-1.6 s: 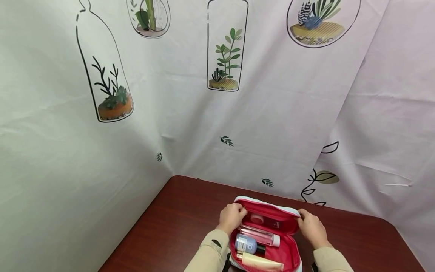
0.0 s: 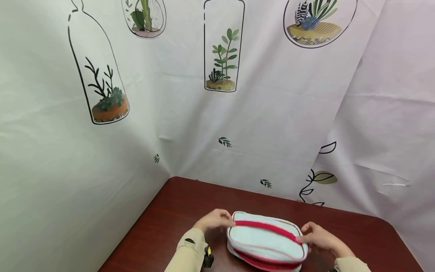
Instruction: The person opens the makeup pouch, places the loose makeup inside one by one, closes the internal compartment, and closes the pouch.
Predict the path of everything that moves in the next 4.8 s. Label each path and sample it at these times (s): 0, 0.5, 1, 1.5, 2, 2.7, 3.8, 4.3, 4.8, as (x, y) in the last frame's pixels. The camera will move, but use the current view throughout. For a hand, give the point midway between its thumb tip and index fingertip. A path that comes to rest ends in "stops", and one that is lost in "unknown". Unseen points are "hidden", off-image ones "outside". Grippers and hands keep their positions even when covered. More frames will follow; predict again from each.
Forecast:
light blue makeup pouch with red trim: (266, 240) (269, 244) (269, 241) (269, 242) (267, 237) (264, 230) (257, 233) (255, 235) (256, 237)
left hand: (231, 226) (259, 233) (263, 244) (263, 243) (262, 235) (260, 226) (252, 223) (248, 218) unknown

